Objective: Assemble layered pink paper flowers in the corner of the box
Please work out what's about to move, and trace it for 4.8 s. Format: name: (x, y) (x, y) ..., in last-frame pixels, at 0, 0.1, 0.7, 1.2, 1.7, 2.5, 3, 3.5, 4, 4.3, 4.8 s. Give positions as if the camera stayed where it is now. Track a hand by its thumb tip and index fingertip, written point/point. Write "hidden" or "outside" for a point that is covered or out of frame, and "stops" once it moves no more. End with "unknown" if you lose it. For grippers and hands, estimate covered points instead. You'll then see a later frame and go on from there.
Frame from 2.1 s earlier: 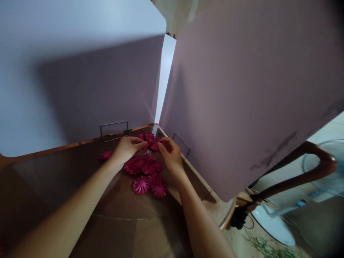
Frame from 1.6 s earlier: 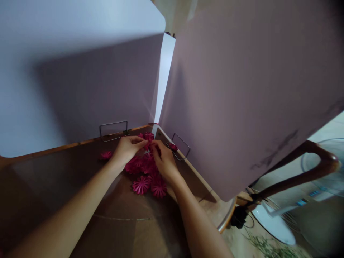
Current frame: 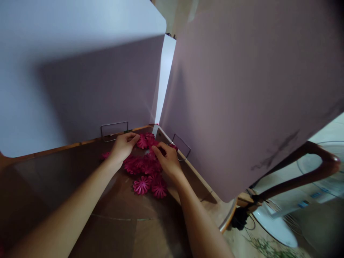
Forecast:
left hand: (141, 136)/(141, 140) (141, 135)/(141, 139) (139, 136)/(136, 145) (150, 141)/(151, 137) (152, 143)/(152, 147) (152, 143)/(153, 144) (151, 143)/(149, 144) (149, 141)/(148, 144) (149, 141)/(148, 140) (155, 146)/(154, 144) (154, 147)/(156, 148)
right hand: (154, 146)/(153, 153) (154, 146)/(154, 152) (160, 142)/(160, 149) (152, 147)/(152, 153) (161, 141)/(156, 150) (154, 146)/(154, 146) (155, 145)/(154, 148) (154, 146)/(153, 150) (155, 146)/(154, 150) (155, 146)/(158, 151) (155, 147)/(159, 152)

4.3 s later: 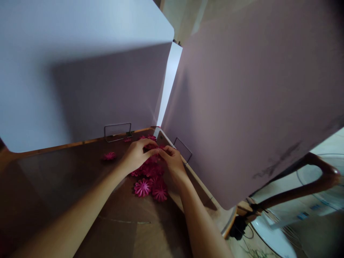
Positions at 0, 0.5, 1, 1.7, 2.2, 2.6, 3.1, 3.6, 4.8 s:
pink paper flower: hidden hidden hidden hidden (147, 140) (146, 159) (140, 201) stops
left hand: (158, 149)/(157, 147) (157, 150)/(158, 151) (158, 150)/(159, 151) (152, 141)/(151, 146) (144, 134)/(143, 138) (150, 141)/(148, 150) (157, 149)/(156, 154) (154, 146)/(152, 151) (158, 147)/(157, 153)
right hand: (158, 149)/(161, 154) (158, 150)/(162, 155) (157, 152)/(164, 157) (160, 149)/(163, 156) (159, 149)/(158, 151) (161, 148)/(163, 152) (153, 156)/(160, 159) (155, 152)/(158, 157) (158, 151)/(158, 154)

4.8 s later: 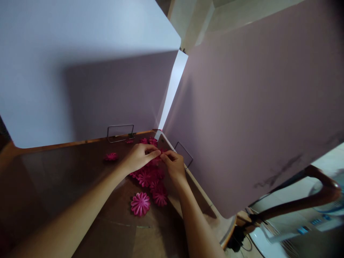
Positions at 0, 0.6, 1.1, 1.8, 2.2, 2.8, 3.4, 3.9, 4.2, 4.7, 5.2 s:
stack of pink paper flower layers: (160, 155) (156, 149) (162, 152) (156, 153) (156, 153) (156, 153) hidden hidden hidden hidden hidden
stack of pink paper flower layers: (177, 155) (177, 155) (177, 155) (177, 155) (175, 155) (167, 152) (157, 149) (158, 149) (161, 152) (161, 151) (160, 149)
left hand: (161, 151)/(160, 157) (151, 140)/(150, 146) (145, 136)/(144, 144) (150, 150)/(150, 153) (154, 154)/(147, 164) (152, 156)/(150, 163) (155, 149)/(157, 144) (157, 151)/(157, 145) (155, 146)/(154, 144) (159, 148)/(160, 148) (154, 141)/(154, 141)
right hand: (161, 155)/(161, 157) (162, 153)/(161, 156) (166, 150)/(165, 152) (184, 147)/(179, 149) (178, 153)/(175, 151) (174, 159)/(171, 155) (162, 151)/(161, 147) (162, 150)/(161, 149) (168, 149)/(164, 150) (166, 150)/(162, 149) (164, 151)/(162, 152)

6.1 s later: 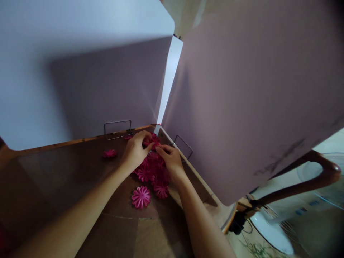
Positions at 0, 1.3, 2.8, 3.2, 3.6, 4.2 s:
left hand: (153, 142)/(152, 141) (158, 147)/(158, 150) (153, 143)/(153, 146) (152, 142)/(151, 144) (151, 139)/(151, 142) (144, 135)/(142, 137)

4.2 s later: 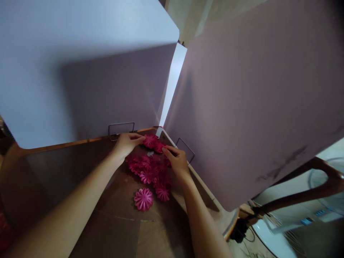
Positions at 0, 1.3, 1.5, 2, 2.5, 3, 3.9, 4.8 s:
stack of pink paper flower layers: (159, 146) (161, 152) (161, 153) (159, 150) (158, 148) (156, 147) (152, 144) (157, 149)
left hand: (147, 138)/(145, 139) (161, 151)/(163, 150) (162, 155)/(163, 152) (160, 151)/(159, 150) (157, 148)/(158, 149) (153, 145)/(153, 148) (149, 141)/(148, 143) (154, 145)/(153, 148)
right hand: (163, 148)/(161, 147) (161, 153)/(162, 157) (161, 153)/(163, 158) (160, 151)/(157, 152) (160, 151)/(159, 155) (160, 150)/(160, 155) (159, 151)/(158, 148) (161, 151)/(159, 152)

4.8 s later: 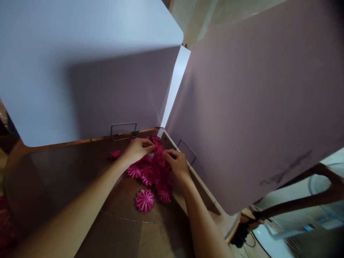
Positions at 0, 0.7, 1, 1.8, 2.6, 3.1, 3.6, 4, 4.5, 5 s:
left hand: (156, 146)/(155, 149) (161, 147)/(157, 147) (161, 150)/(160, 151) (158, 143)/(157, 147) (159, 147)/(161, 147) (163, 153)/(164, 150) (162, 151)/(162, 152) (163, 150)/(162, 151) (164, 151)/(164, 151) (157, 140)/(157, 143)
right hand: (163, 152)/(161, 153) (163, 153)/(162, 153) (161, 153)/(161, 156) (167, 150)/(169, 143) (161, 153)/(162, 147) (163, 152)/(170, 149) (163, 152)/(172, 151) (163, 152)/(170, 150) (163, 152)/(170, 150) (162, 152)/(168, 148)

